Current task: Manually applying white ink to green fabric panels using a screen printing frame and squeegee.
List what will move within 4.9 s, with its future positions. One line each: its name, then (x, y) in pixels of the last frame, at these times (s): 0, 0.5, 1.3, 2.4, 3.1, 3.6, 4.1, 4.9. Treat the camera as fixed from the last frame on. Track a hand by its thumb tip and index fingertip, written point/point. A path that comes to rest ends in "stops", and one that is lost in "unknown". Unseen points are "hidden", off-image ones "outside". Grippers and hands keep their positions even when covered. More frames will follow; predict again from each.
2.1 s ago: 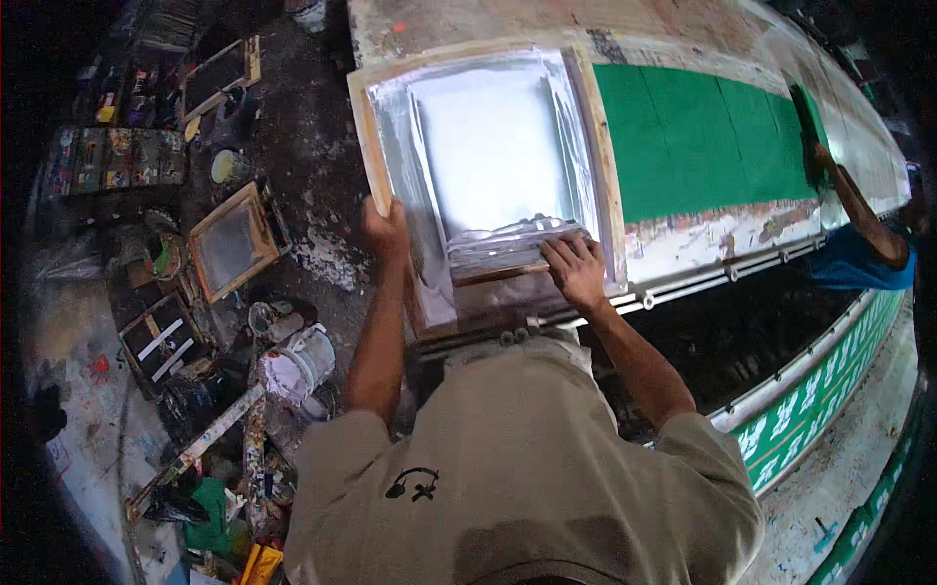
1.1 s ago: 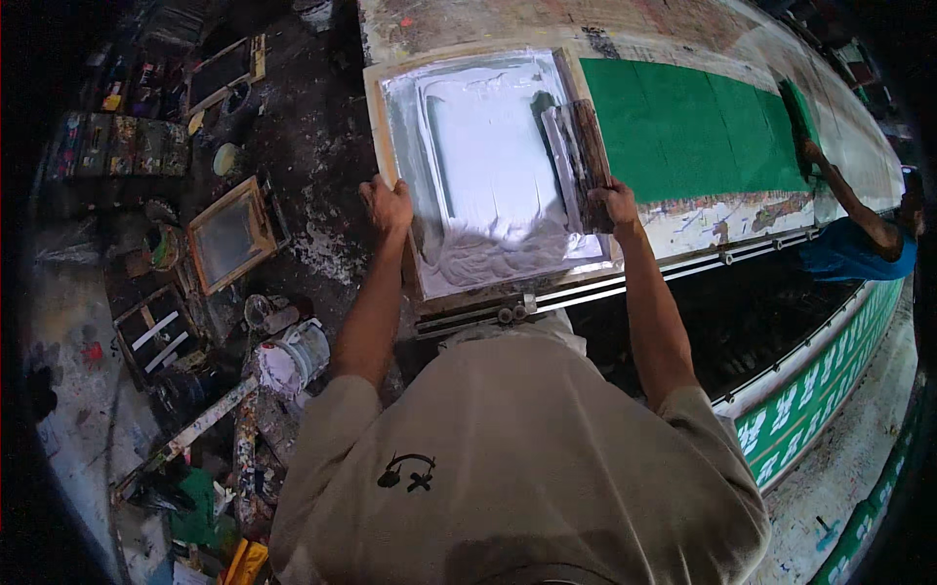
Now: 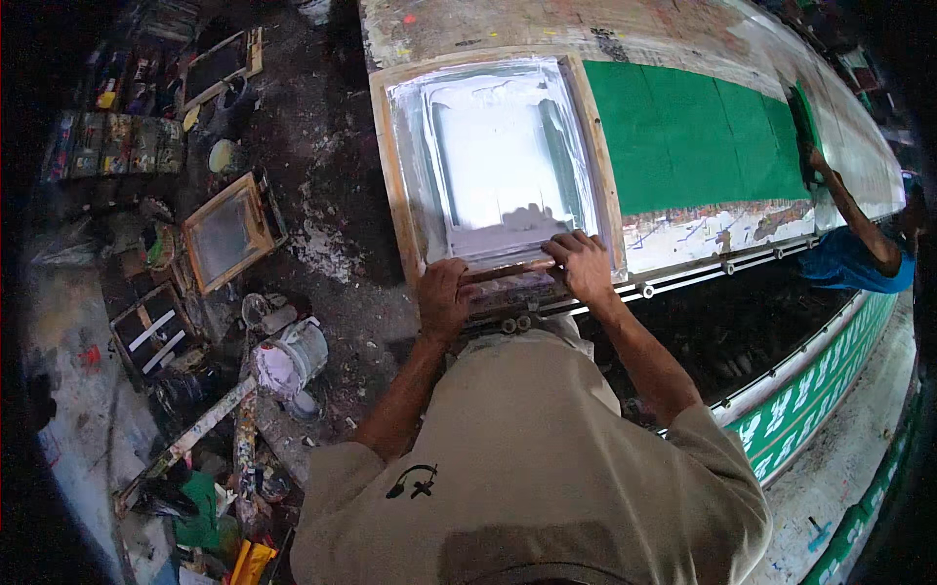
wooden screen printing frame with white ink: (498, 173) (498, 173) (498, 173) (593, 144) (611, 155) (609, 155) (602, 164) (654, 138)
wooden-handled squeegee: (509, 269) (491, 148) (504, 237) (676, 147) (644, 199) (611, 178) (625, 241) (725, 154)
left hand: (471, 286)/(463, 265) (452, 162)/(447, 151) (427, 237)/(409, 229) (515, 175)/(496, 165) (553, 195)/(524, 188) (589, 191)/(575, 175) (527, 209)/(506, 201) (597, 167)/(581, 157)
right hand: (549, 269)/(548, 248) (533, 158)/(531, 139) (550, 238)/(548, 225) (682, 177)/(676, 173) (671, 229)/(676, 210) (642, 184)/(639, 177) (662, 239)/(659, 227) (732, 182)/(727, 178)

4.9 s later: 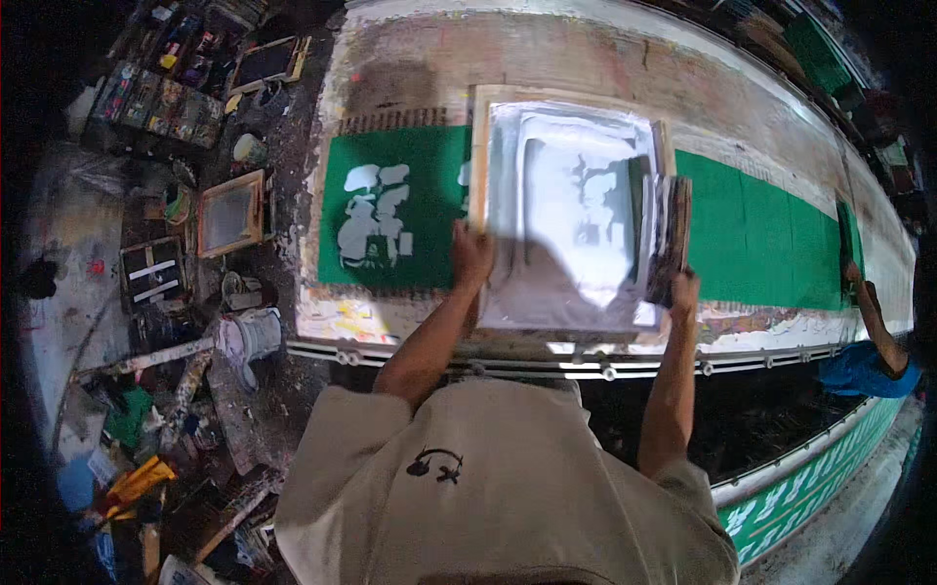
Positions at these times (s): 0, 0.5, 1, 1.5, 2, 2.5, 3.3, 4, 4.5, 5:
wooden screen printing frame with white ink: (572, 212) (610, 234) (607, 236) (607, 236) (608, 238) (668, 226) (695, 248) (695, 248) (681, 248) (680, 243)
wooden-handled squeegee: (668, 240) (681, 276) (618, 163) (617, 295) (619, 184) (754, 254) (731, 197) (718, 306) (727, 320) (721, 334)
left hand: (480, 236)/(466, 224) (522, 261)/(505, 244) (584, 177)/(572, 168) (556, 298)/(547, 282) (528, 267)/(503, 254) (600, 241)/(579, 228) (692, 213)/(684, 194) (664, 287)/(649, 278) (630, 225)/(609, 214) (626, 227)/(612, 208)
right hand: (669, 274)/(665, 269) (687, 305)/(690, 291) (639, 188)/(645, 185) (639, 316)/(639, 299) (651, 210)/(652, 198) (738, 280)/(736, 277) (730, 219)/(731, 215) (721, 318)/(721, 304) (726, 323)/(725, 312) (720, 337)/(720, 326)

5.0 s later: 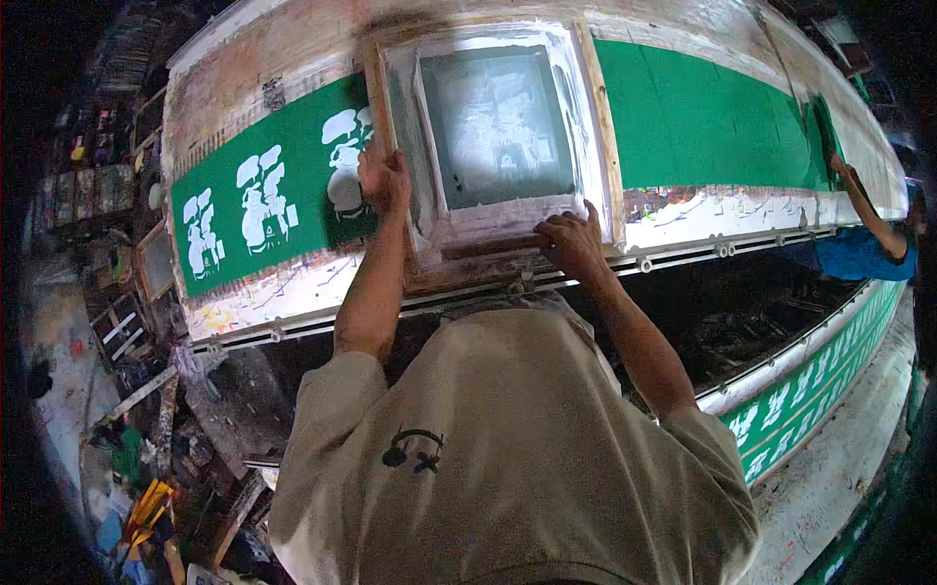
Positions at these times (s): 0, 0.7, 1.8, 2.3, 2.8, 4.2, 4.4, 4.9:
wooden screen printing frame with white ink: (493, 146) (495, 139) (497, 139) (496, 135) (493, 140) (495, 149) (495, 144) (619, 115)
wooden-handled squeegee: (498, 244) (516, 259) (516, 259) (516, 259) (516, 259) (476, 80) (578, 132) (715, 140)
left hand: (398, 155)/(374, 144) (396, 160)/(376, 154) (371, 73)/(403, 74) (345, 139)/(370, 139) (400, 153)/(381, 166) (404, 163)/(388, 173) (405, 164)/(389, 174) (552, 114)/(533, 120)
right hand: (547, 245)/(541, 230) (608, 162)/(625, 146) (660, 161)/(647, 174) (647, 149)/(632, 165) (610, 204)/(613, 209) (531, 96)/(525, 80) (591, 154)/(594, 141) (714, 165)/(709, 158)

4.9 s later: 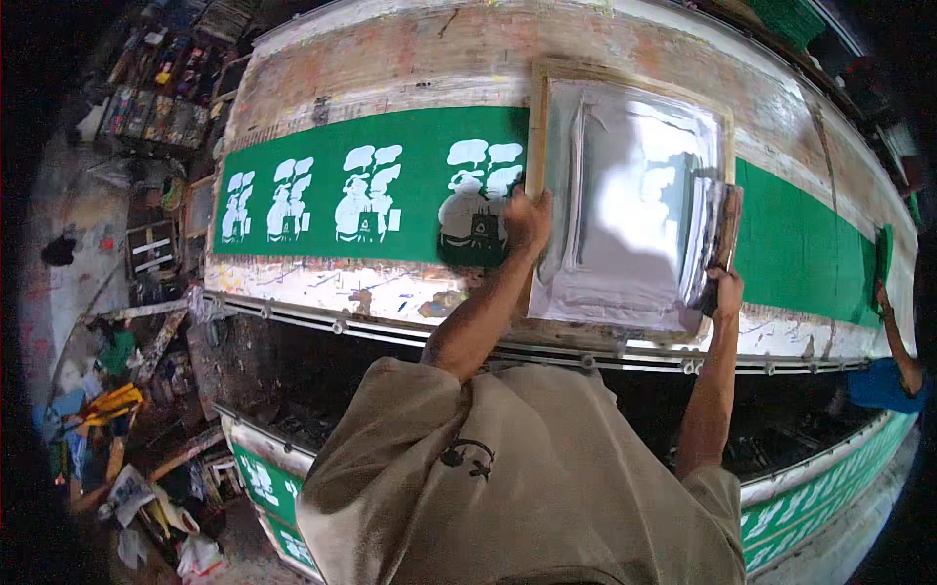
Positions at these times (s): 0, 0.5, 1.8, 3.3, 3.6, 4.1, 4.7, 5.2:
wooden screen printing frame with white ink: (627, 202) (626, 210) (626, 211) (652, 186) (651, 197) stops
wooden-handled squeegee: (714, 246) (703, 268) (613, 343) stops
left hand: (544, 190)/(527, 192) (530, 200)/(514, 203) (500, 231)/(495, 237) (554, 175)/(572, 197) (596, 211)/(621, 224) (613, 217)/(654, 235) (616, 212)/(660, 255) (611, 197)/(660, 239)
right hand: (711, 273)/(709, 264) (691, 291)/(697, 281) (699, 260)/(701, 252) (708, 43)/(705, 57) (718, 49)/(718, 64) (713, 45)/(715, 62) stops

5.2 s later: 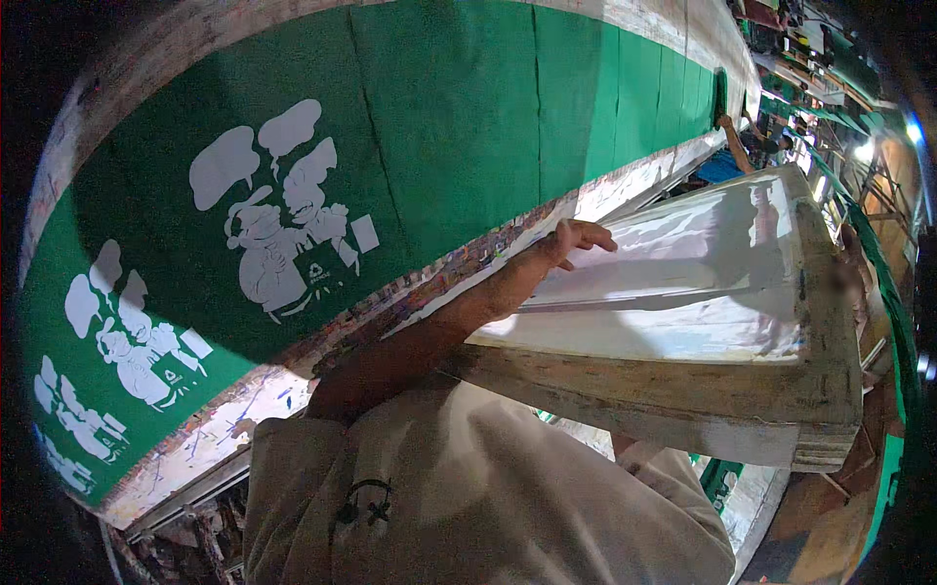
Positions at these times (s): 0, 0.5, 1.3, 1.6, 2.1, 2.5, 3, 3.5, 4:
wooden screen printing frame with white ink: (674, 304) (674, 306) (672, 304) (677, 288) (625, 183) (587, 105) (341, 176) (295, 209) (163, 300)
left hand: (563, 219)/(611, 246) (579, 244)/(617, 243) (570, 218)/(613, 237) (508, 300)/(512, 218) (473, 287)/(435, 280) (471, 273)/(430, 273) (206, 306)/(176, 306) (180, 312)/(149, 314) (109, 379)/(94, 380)
right hand: (864, 278)/(836, 209) (868, 276)/(838, 208) (870, 257)/(838, 190) (870, 225)/(830, 157) (716, 203)/(723, 192) (648, 178)/(614, 154) (503, 181)/(482, 169) (475, 197)/(458, 177) (342, 275)/(329, 253)

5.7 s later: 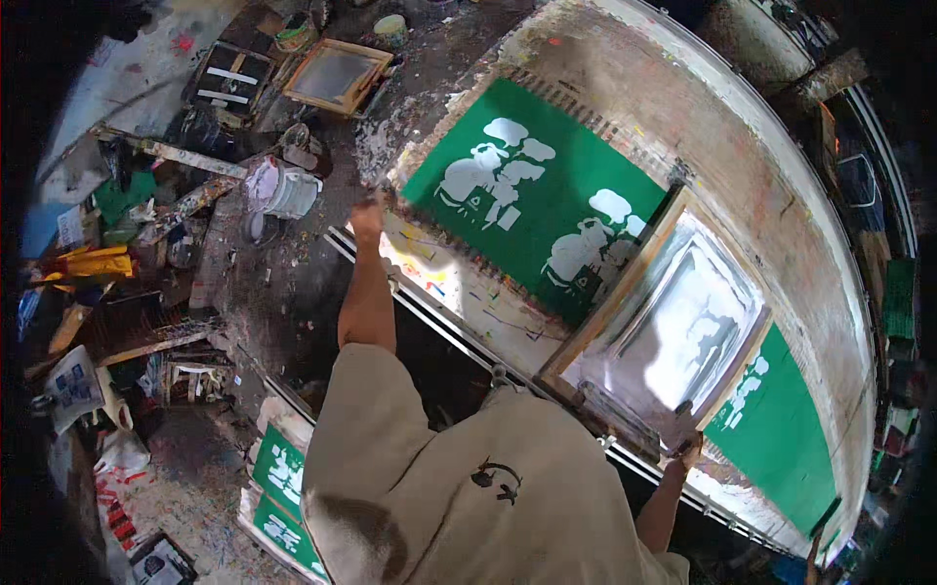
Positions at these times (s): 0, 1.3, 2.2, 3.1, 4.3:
wooden-handled squeegee: (621, 417) (621, 417) (621, 417) (622, 397) (689, 391)
left hand: (377, 196)/(370, 198) (456, 299)/(438, 278) (503, 418)/(502, 407) (589, 298)/(577, 295) (616, 266)/(610, 247)
right hand: (697, 432)/(694, 428) (691, 430)/(694, 414) (690, 426)/(693, 418) (647, 430)/(650, 420) (684, 421)/(688, 412)

